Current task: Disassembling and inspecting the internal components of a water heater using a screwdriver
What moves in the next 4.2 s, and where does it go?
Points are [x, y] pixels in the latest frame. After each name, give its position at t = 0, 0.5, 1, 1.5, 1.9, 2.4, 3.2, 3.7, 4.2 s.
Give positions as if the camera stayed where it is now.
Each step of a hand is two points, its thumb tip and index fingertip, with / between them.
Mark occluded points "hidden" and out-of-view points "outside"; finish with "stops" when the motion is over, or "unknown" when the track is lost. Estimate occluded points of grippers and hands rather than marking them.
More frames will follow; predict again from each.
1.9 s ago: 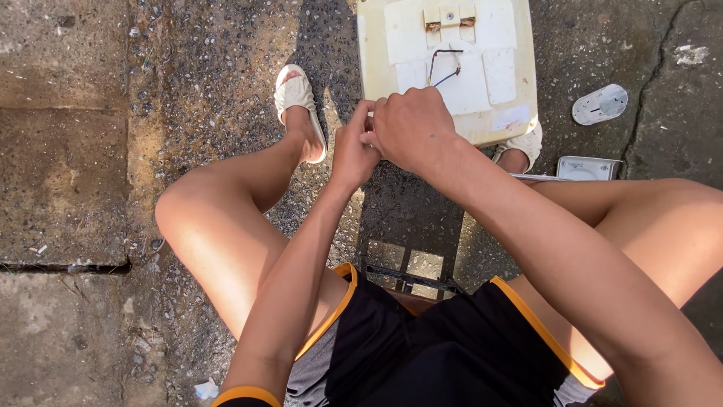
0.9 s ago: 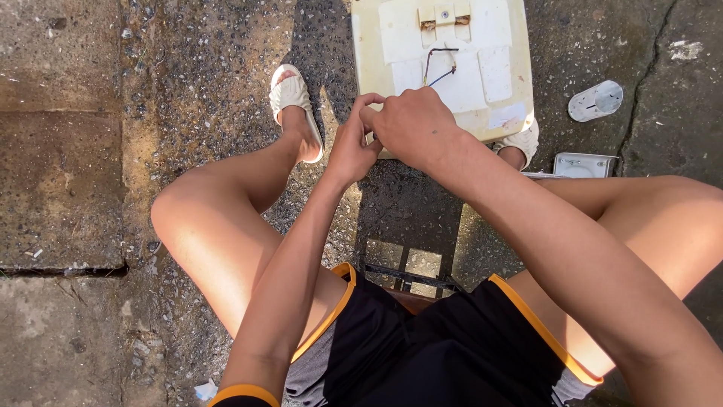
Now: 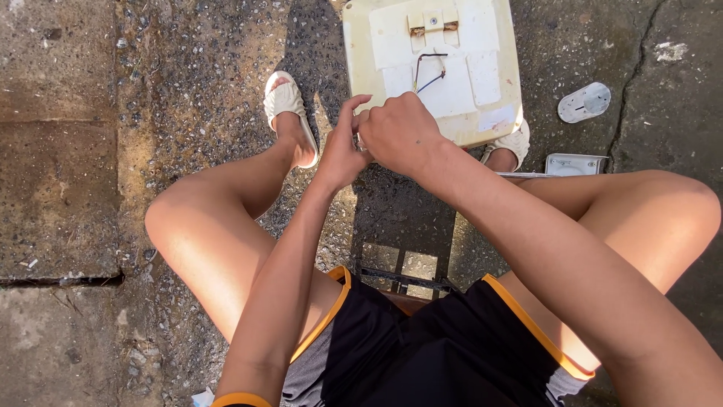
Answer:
orange and blue screwdriver: hidden hidden hidden hidden hidden hidden [370, 129] [391, 110] [420, 83]
left hand: [381, 153]/[370, 99] [369, 147]/[372, 123] [376, 140]/[368, 107] [371, 148]/[370, 117] [365, 147]/[371, 119] [371, 148]/[383, 115] [351, 141]/[355, 109] [347, 132]/[350, 109] [326, 84]/[329, 65]
right hand: [371, 133]/[385, 132] [366, 142]/[372, 117] [360, 127]/[374, 120] [357, 125]/[377, 119] [365, 127]/[384, 124] [352, 123]/[390, 124] [370, 131]/[399, 128] [364, 134]/[384, 128] [423, 93]/[433, 75]

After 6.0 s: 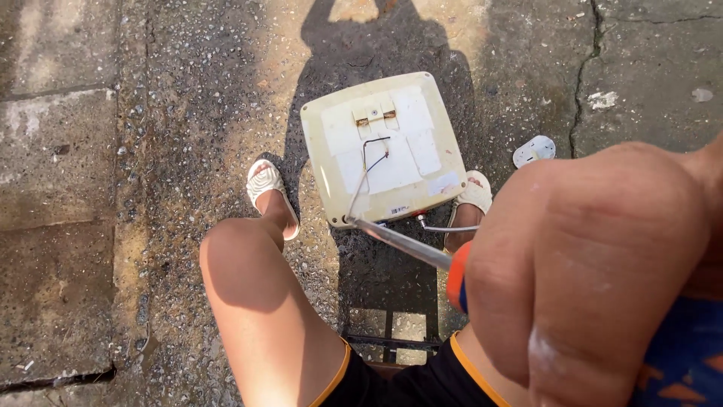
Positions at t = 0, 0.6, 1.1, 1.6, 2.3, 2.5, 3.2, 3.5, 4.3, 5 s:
orange and blue screwdriver: hidden [705, 229] [534, 223] [540, 224] [494, 70] [531, 41] [525, 25] [523, 24] outside [444, 18]
small metal screw: hidden hidden [413, 142] [427, 117] [455, 69] [415, 42] [414, 38] [415, 37] [435, 48] hidden

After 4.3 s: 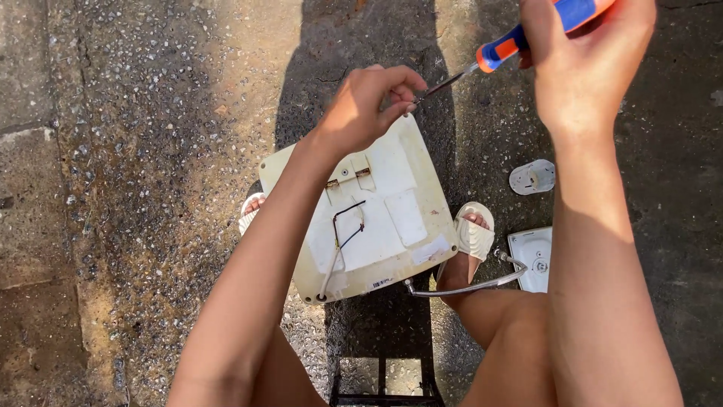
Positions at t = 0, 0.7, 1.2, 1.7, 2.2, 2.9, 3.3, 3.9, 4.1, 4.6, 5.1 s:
orange and blue screwdriver: [503, 50] [423, 56] [419, 70] [421, 80] [412, 72] [422, 62] [412, 64] [429, 64] [429, 68] [419, 67] [406, 62]
left hand: [411, 103]/[420, 91] [400, 117]/[398, 117] [394, 91]/[406, 75] [384, 95]/[398, 70] [395, 97]/[405, 81] [413, 90]/[419, 64] [401, 92]/[413, 51] [416, 85]/[418, 77] [420, 85]/[416, 68] [420, 83]/[411, 66] [412, 79]/[403, 64]
right hand: outside/[568, 13] [408, 67]/[420, 43] [407, 81]/[411, 61] [423, 92]/[425, 68] [399, 87]/[418, 57] [422, 69]/[416, 52] [416, 69]/[406, 50] [419, 77]/[427, 20] [435, 75]/[452, 17] [444, 74]/[460, 25] [447, 74]/[464, 34]

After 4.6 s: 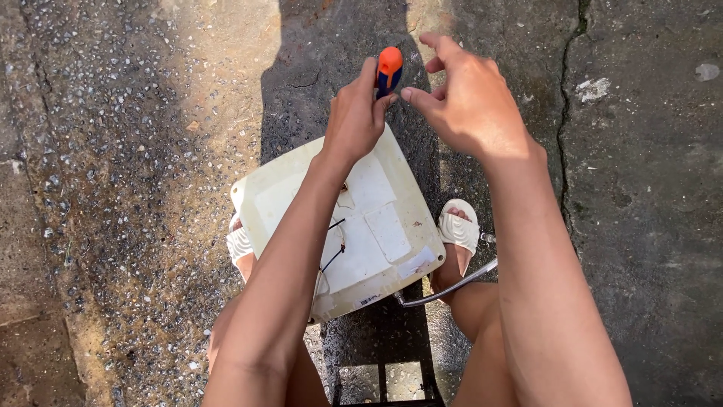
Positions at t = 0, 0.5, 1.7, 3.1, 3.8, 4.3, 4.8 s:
orange and blue screwdriver: [387, 78] [373, 74] [366, 61] [185, 165] [207, 172] [203, 179] [192, 174]
left hand: [390, 95]/[379, 77] [382, 91]/[370, 76] [379, 78]/[360, 67] [203, 176]/[185, 168] [224, 184]/[203, 174] [228, 190]/[212, 182] [202, 194]/[185, 168]
right hand: [411, 91]/[424, 36] [413, 91]/[429, 44] [417, 92]/[432, 44] [359, 143]/[368, 93] [329, 171]/[333, 118] [201, 185]/[211, 167] [194, 187]/[205, 157]

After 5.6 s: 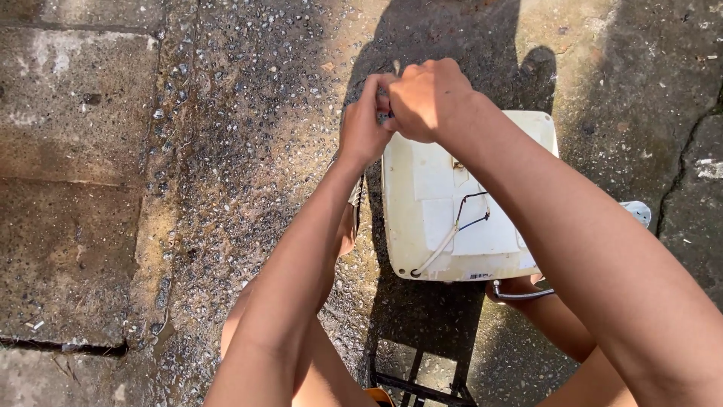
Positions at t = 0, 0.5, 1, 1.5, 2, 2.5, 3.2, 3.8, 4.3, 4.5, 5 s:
right hand: [404, 105]/[404, 103] [402, 100]/[416, 106] [406, 102]/[404, 88] [397, 100]/[414, 108] [407, 99]/[408, 102] [404, 95]/[420, 106] [414, 95]/[401, 92] [403, 98]/[405, 103] [387, 97]/[416, 111] [402, 97]/[398, 86] [396, 91]/[410, 114]

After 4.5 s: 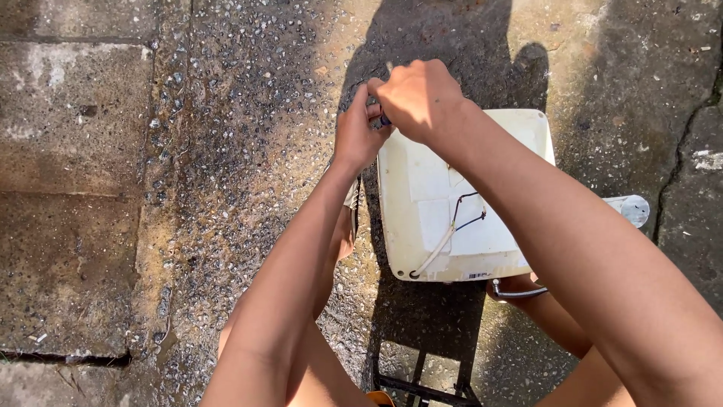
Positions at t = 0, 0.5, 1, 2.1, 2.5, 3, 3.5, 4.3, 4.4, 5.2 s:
orange and blue screwdriver: [384, 119] hidden hidden [449, 85] [532, 146] [516, 152] [516, 154] [397, 197] [372, 205] [392, 203]
braided metal hose: [526, 294] [526, 294] [526, 294] [526, 294] [526, 294] [526, 294] [526, 294] [531, 298] [538, 289] [454, 345]
left hand: [395, 124]/[386, 93] [398, 129]/[392, 99] [381, 126]/[378, 92] [470, 99]/[438, 105] [519, 148]/[532, 141] [520, 159]/[529, 148] [525, 159]/[527, 150] [412, 203]/[398, 200] [397, 218]/[373, 217] [426, 232]/[391, 216]
right hand: [396, 99]/[392, 88] [390, 94]/[405, 116] [379, 96]/[392, 94] [596, 138]/[597, 151] [708, 204]/[704, 213] [614, 278]/[613, 277] [590, 275]/[593, 277] [570, 284]/[571, 287] [585, 279]/[589, 282] [474, 358]/[459, 362]

